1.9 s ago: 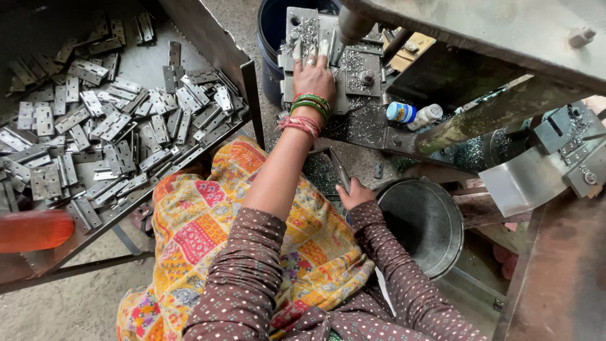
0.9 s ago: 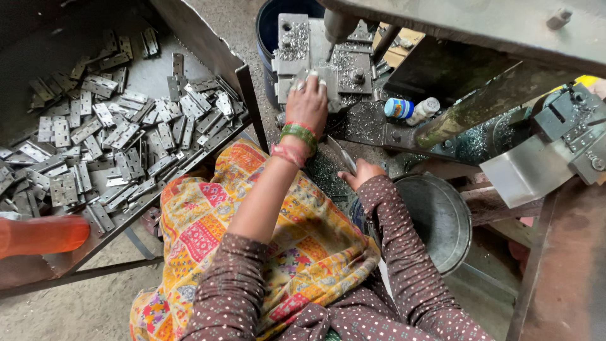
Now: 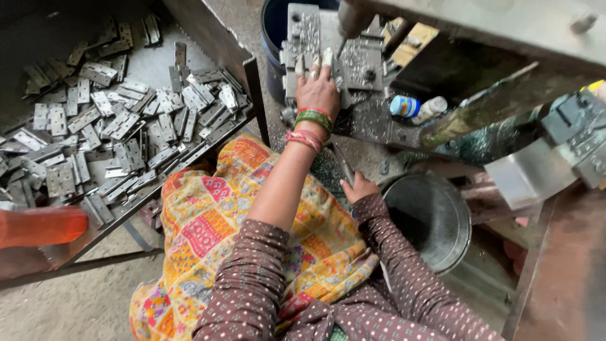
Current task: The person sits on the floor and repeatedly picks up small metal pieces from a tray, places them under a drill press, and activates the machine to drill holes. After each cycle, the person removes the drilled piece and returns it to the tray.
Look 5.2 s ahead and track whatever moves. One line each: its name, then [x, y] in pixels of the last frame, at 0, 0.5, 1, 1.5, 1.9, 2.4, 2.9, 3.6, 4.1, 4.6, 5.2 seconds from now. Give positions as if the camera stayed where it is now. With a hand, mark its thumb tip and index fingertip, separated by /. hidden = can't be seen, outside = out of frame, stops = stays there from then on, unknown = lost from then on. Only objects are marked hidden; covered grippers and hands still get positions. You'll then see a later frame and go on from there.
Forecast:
metal lever handle: [345, 167] [345, 165] [345, 165] [368, 145] [378, 148] [368, 152] [350, 155] [353, 155] [355, 153] [356, 153] [352, 159]
steel hinge: [327, 64] [328, 53] [330, 41] [332, 42] [332, 42] [332, 42] [332, 42] [330, 34] [331, 32] [332, 26] [331, 11]
steel hinge: hidden hidden hidden hidden hidden [209, 110] [311, 86] [328, 69] [330, 66] [331, 56] [331, 43]
left hand: [329, 86]/[329, 80] [331, 77]/[329, 76] [333, 70]/[331, 70] [203, 123]/[192, 112] [152, 148]/[150, 145] [216, 100]/[217, 98] [292, 101]/[287, 78] [332, 91]/[329, 87] [333, 87]/[330, 80] [334, 78]/[333, 74] [331, 70]/[329, 67]
right hand: [342, 182]/[356, 178] [340, 181]/[354, 177] [343, 181]/[356, 180] [367, 167]/[384, 166] [376, 169]/[390, 171] [362, 171]/[378, 168] [345, 174]/[365, 171] [347, 174]/[366, 172] [349, 173]/[368, 170] [351, 175]/[370, 173] [347, 177]/[364, 173]

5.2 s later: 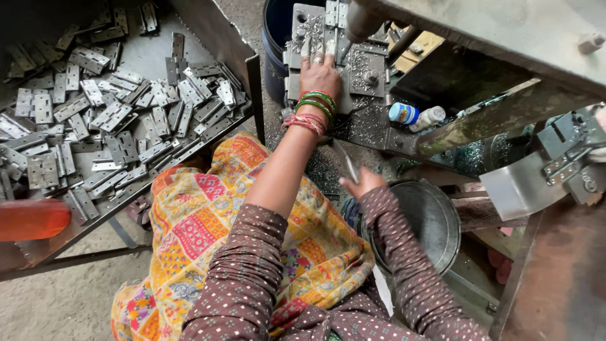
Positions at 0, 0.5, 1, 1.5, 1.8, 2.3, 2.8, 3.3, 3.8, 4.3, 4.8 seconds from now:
metal lever handle: [347, 163] [348, 159] [345, 157] [346, 160] [340, 168] [342, 168] [342, 171] [366, 152] [380, 154] [367, 159] [351, 162]
steel hinge: hidden [337, 86] [331, 79] [333, 88] [331, 71] [332, 56] [334, 44] [339, 47] stops
steel hinge: hidden hidden hidden hidden hidden hidden hidden hidden [125, 169] [177, 111] [331, 85]
left hand: [332, 73]/[330, 70] [332, 117]/[331, 109] [335, 86]/[334, 82] [331, 109]/[330, 103] [330, 91]/[328, 86] [332, 75]/[330, 74] [334, 75]/[331, 76] [229, 107]/[220, 88] [150, 153]/[134, 150] [182, 118]/[166, 103] [337, 121]/[333, 101]
right hand: [341, 181]/[359, 178] [341, 175]/[362, 173] [339, 174]/[358, 173] [338, 176]/[359, 173] [336, 183]/[352, 184] [340, 184]/[354, 182] [339, 185]/[355, 184] [366, 174]/[380, 176] [375, 174]/[388, 177] [360, 177]/[375, 173] [342, 178]/[361, 174]

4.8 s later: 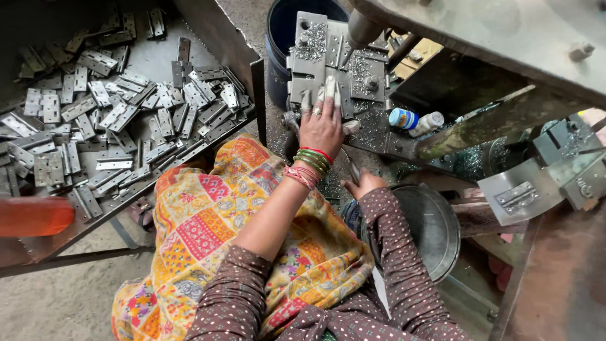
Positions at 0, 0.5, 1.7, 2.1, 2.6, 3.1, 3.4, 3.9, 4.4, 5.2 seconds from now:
metal lever handle: [351, 166] [348, 168] [343, 176] [351, 164] [347, 161] [348, 163] [350, 162] [352, 162] [352, 163] [371, 151]
steel hinge: [332, 90] [332, 75] [335, 52] hidden hidden hidden hidden hidden hidden hidden
steel hinge: hidden hidden hidden [344, 110] [322, 77] [335, 82] [334, 75] [335, 63] [335, 57] [339, 50]
left hand: [338, 125]/[334, 105] [334, 95]/[331, 92] [332, 79]/[333, 81] [337, 124]/[336, 109] [330, 97]/[332, 80] [336, 103]/[334, 99] [335, 95]/[333, 94] [336, 86]/[335, 85] [335, 88]/[334, 89] [159, 132]/[142, 123]
right hand: [343, 182]/[361, 178] [344, 187]/[362, 187] [339, 191]/[353, 190] [342, 181]/[363, 179] [342, 179]/[361, 177] [341, 179]/[362, 177] [343, 181]/[363, 180] [345, 181]/[364, 178] [346, 182]/[366, 179] [369, 174]/[386, 175]

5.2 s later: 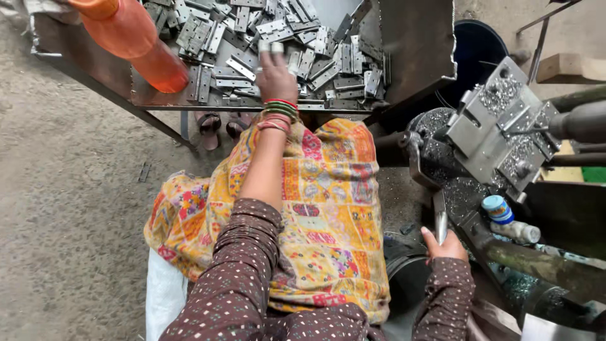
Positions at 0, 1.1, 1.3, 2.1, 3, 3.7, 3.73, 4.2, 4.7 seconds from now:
metal lever handle: [439, 212] [436, 218] [434, 216] [437, 216] [411, 209] [396, 208] [395, 210] [401, 207] [402, 208]
steel hinge: [516, 118] [516, 118] [516, 118] [516, 118] [516, 118] [510, 104] [511, 103] [510, 94] [518, 88]
steel hinge: hidden [280, 53] [249, 69] [255, 65] [453, 126] [468, 127] [467, 127] [474, 115] [484, 108]
left hand: [281, 65]/[274, 47] [271, 39]/[267, 25] [252, 68]/[245, 57] [262, 73]/[268, 68] [447, 152]/[448, 136] [450, 147]/[448, 143] [450, 147]/[447, 143] [458, 132]/[452, 131] [461, 127]/[457, 127]
right hand: [424, 230]/[435, 241] [420, 230]/[428, 243] [417, 228]/[426, 241] [422, 228]/[431, 239] [394, 217]/[409, 227] [385, 218]/[395, 227] [384, 218]/[395, 226] [389, 219]/[403, 229] [388, 219]/[401, 228]

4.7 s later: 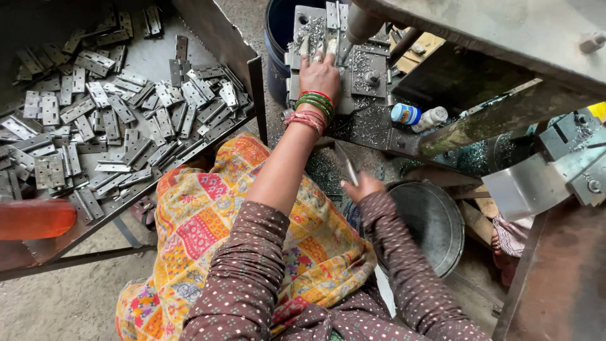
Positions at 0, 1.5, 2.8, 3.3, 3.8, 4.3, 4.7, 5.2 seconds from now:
metal lever handle: [347, 165] [350, 160] [351, 159] [346, 165] [347, 165] [349, 166] [368, 161] [379, 150]
steel hinge: hidden hidden [337, 92] [334, 67] [334, 54] [335, 47] stops
left hand: [331, 74]/[330, 75] [337, 120]/[333, 109] [335, 116]/[330, 97] [335, 88]/[333, 85] [336, 73]/[333, 72] [335, 75]/[334, 74] [318, 92]/[319, 82] [152, 149]/[144, 138]
right hand: [343, 182]/[360, 181] [340, 178]/[363, 174] [342, 176]/[364, 174] [342, 182]/[357, 182] [345, 181]/[362, 178] [344, 183]/[361, 179] [356, 182]/[365, 178] [374, 171]/[389, 173]

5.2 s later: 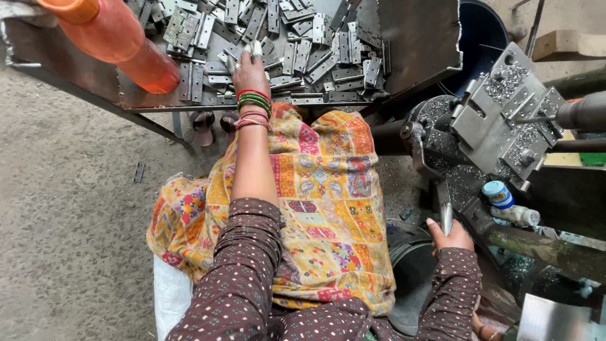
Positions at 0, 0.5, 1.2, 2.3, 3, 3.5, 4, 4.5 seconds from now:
metal lever handle: [445, 206] [438, 206] [414, 196] [395, 196] [408, 195] [412, 193] [412, 193] [415, 198]
steel hinge: [520, 104] [520, 104] [520, 104] [529, 85] hidden hidden hidden hidden
steel hinge: [246, 57] [294, 47] [455, 135] [477, 105] [482, 101] hidden hidden hidden
steel hinge: hidden hidden hidden hidden hidden [479, 128] [459, 116] [463, 130]
left hand: [256, 64]/[256, 50] [286, 64]/[300, 45] [441, 162]/[443, 155] [459, 126]/[454, 126] [466, 126]/[455, 123] [479, 148]/[483, 143] [441, 141]/[448, 123] [446, 152]/[446, 146]
right hand: [428, 220]/[438, 230] [421, 219]/[432, 228] [395, 207]/[415, 214] [383, 208]/[395, 213] [394, 207]/[404, 217] [397, 203]/[412, 210] [397, 203]/[410, 214] [398, 206]/[412, 216]

